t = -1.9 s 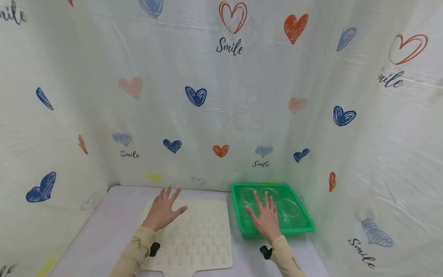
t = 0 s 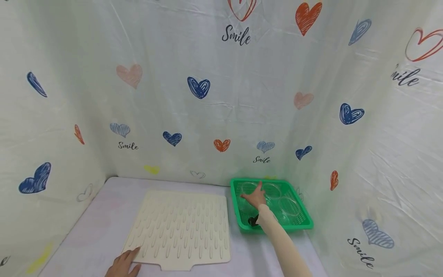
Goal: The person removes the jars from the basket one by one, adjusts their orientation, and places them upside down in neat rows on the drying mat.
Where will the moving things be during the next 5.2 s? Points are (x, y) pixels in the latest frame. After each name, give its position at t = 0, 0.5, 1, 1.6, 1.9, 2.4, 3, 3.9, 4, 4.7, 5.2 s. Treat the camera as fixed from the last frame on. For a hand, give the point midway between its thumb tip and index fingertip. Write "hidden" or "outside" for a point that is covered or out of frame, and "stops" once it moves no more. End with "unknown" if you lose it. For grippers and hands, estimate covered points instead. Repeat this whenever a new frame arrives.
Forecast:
clear plastic jar: (249, 196) (251, 188) (237, 187) (220, 201) (218, 205) (212, 212) (207, 202) (191, 197) (186, 194) (156, 199) (158, 201)
left hand: (136, 264) (135, 257) (154, 225) (200, 204) (203, 208) (201, 214) (193, 205) (160, 236) (151, 251) (141, 267) (142, 265)
right hand: (250, 189) (250, 179) (235, 182) (206, 205) (198, 217) (198, 220) (227, 191) (197, 189) (190, 188) (151, 194) (156, 196)

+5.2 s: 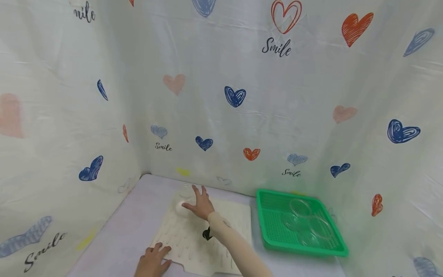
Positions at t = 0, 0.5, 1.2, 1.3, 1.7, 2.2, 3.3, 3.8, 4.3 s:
clear plastic jar: (315, 232) (315, 232) (315, 232) (315, 232) (314, 228) (315, 228) (271, 211) (255, 219) (245, 222)
left hand: (167, 261) (167, 258) (168, 257) (168, 257) (168, 258) (167, 258) (196, 227) (233, 220) (235, 225)
right hand: (185, 196) (215, 195) (313, 214) (316, 218) (317, 224) (319, 223) (255, 210) (235, 224) (227, 232)

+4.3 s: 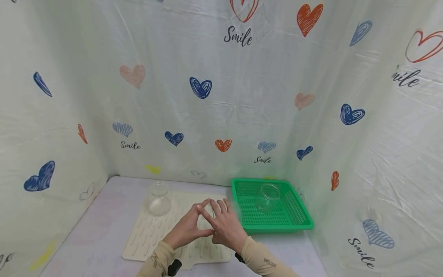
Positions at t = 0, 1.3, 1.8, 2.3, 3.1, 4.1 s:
clear plastic jar: (219, 213) (212, 202) (210, 204) (199, 197) (188, 200) (187, 201)
left hand: (210, 217) (197, 206) (197, 208) (164, 239) (145, 260) (144, 258)
right hand: (202, 225) (228, 194) (224, 196) (202, 189) (183, 196) (205, 186)

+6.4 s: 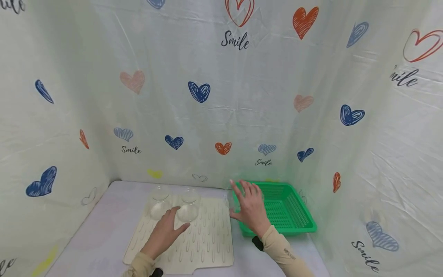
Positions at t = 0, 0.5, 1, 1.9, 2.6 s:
clear plastic jar: (243, 199) (227, 211) (215, 218) (208, 215) hidden
left hand: (181, 219) (210, 216) (204, 219) (197, 219) unknown
right hand: (229, 198) (205, 226) (205, 222) (226, 203) unknown

